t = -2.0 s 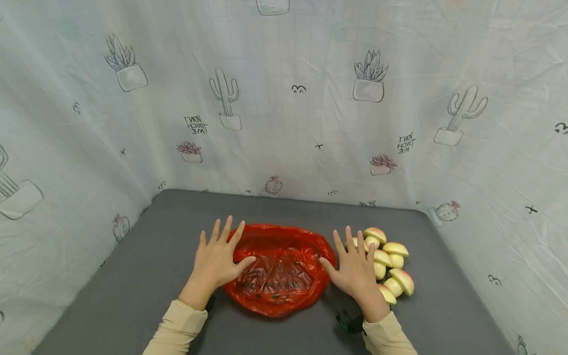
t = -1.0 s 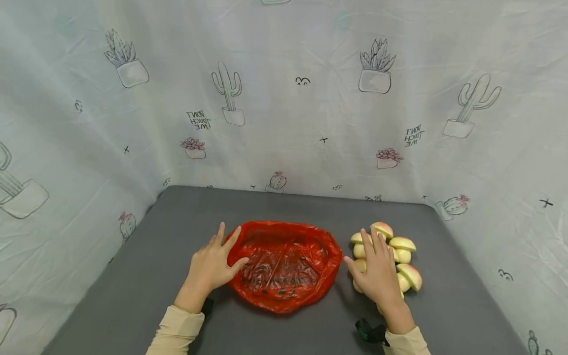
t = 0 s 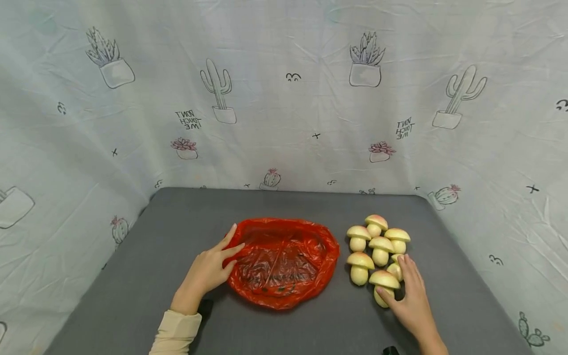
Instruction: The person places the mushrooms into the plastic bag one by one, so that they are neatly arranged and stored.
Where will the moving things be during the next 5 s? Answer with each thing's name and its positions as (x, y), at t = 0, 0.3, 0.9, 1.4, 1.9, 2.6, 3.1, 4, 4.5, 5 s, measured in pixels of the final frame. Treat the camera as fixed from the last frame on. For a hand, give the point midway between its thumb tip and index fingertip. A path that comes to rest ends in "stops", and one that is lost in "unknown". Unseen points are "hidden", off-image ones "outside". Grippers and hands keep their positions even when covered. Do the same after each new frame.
cream toy mushroom with pink cap: (384, 288) (384, 288) (384, 286) (385, 285) (367, 275) (308, 253) (273, 245) (251, 244) stops
right hand: (388, 274) (382, 281) (379, 286) (381, 283) (364, 274) (304, 253) (267, 244) (243, 244) stops

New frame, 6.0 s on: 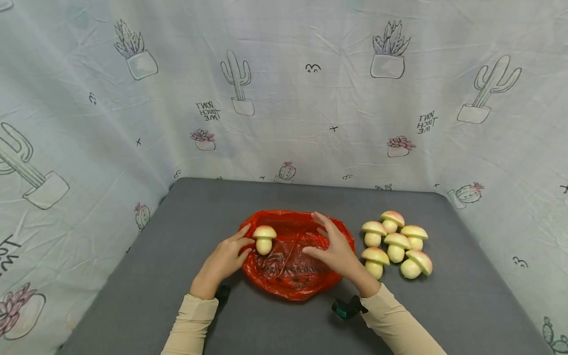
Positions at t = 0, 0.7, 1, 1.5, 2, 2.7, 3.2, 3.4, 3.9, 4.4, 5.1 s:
cream toy mushroom with pink cap: (415, 263) (415, 263) (415, 263) (425, 262) (426, 265) (427, 267) (431, 267) (432, 266) (430, 261) (416, 259) (384, 248)
right hand: (306, 232) (395, 243) (418, 246) (423, 251) (423, 260) (430, 270) (433, 269) (435, 268) (433, 263) (419, 261) (384, 250)

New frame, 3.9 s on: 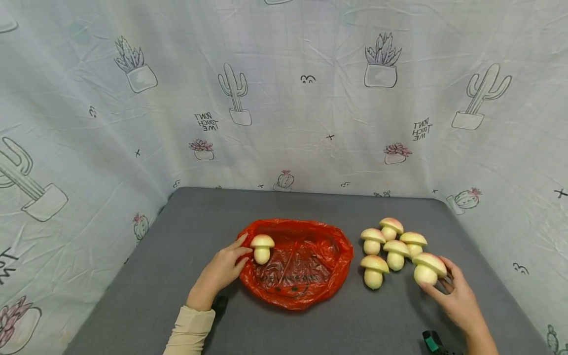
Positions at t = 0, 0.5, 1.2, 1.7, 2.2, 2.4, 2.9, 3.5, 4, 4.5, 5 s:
cream toy mushroom with pink cap: (428, 268) (413, 266) (380, 255) (338, 253) (309, 248) (299, 245) (288, 241) (286, 246) stops
right hand: (432, 270) (417, 268) (382, 257) (339, 253) (308, 248) (298, 245) (285, 241) (283, 245) (282, 247) (285, 246) (290, 246)

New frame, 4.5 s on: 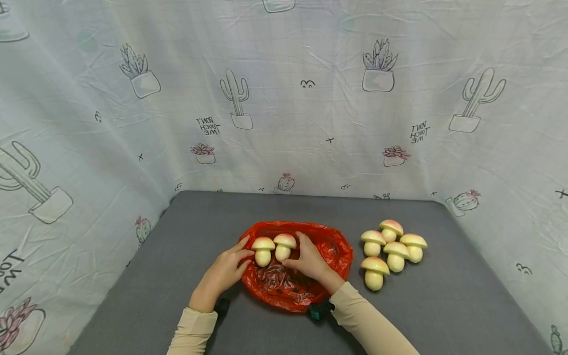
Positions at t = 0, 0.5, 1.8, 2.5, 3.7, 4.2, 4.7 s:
cream toy mushroom with pink cap: (375, 273) (375, 273) (375, 273) (374, 272) (373, 269) (366, 263) (341, 256)
right hand: (286, 248) (291, 247) (374, 256) (370, 268) (371, 268) (365, 263) (341, 255)

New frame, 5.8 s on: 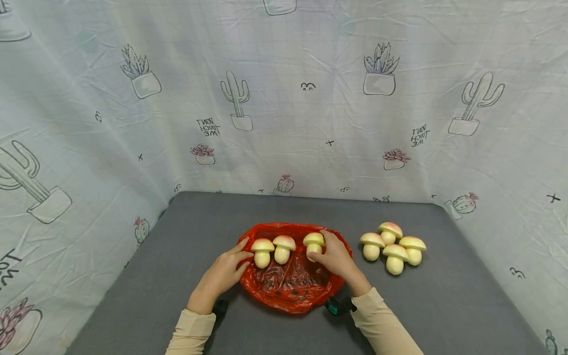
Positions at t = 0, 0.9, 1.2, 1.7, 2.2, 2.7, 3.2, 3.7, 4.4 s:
right hand: (311, 243) (304, 244) (303, 244) (306, 243) (313, 241) (350, 240) (388, 247) (394, 255) (394, 256)

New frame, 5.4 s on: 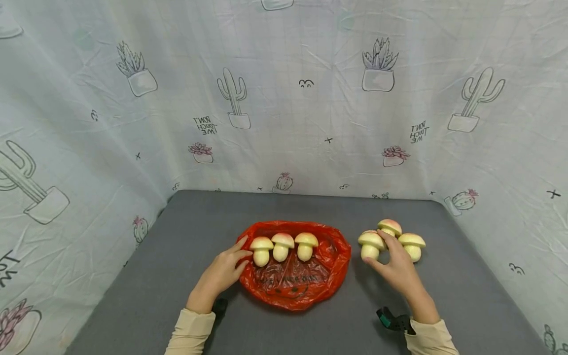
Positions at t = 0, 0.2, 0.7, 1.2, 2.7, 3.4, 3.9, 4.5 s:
cream toy mushroom with pink cap: (371, 246) (359, 245) (337, 244) (330, 246) (329, 251) stops
right hand: (371, 247) (360, 246) (336, 245) (328, 246) (349, 238) (414, 234) (414, 240) (410, 242)

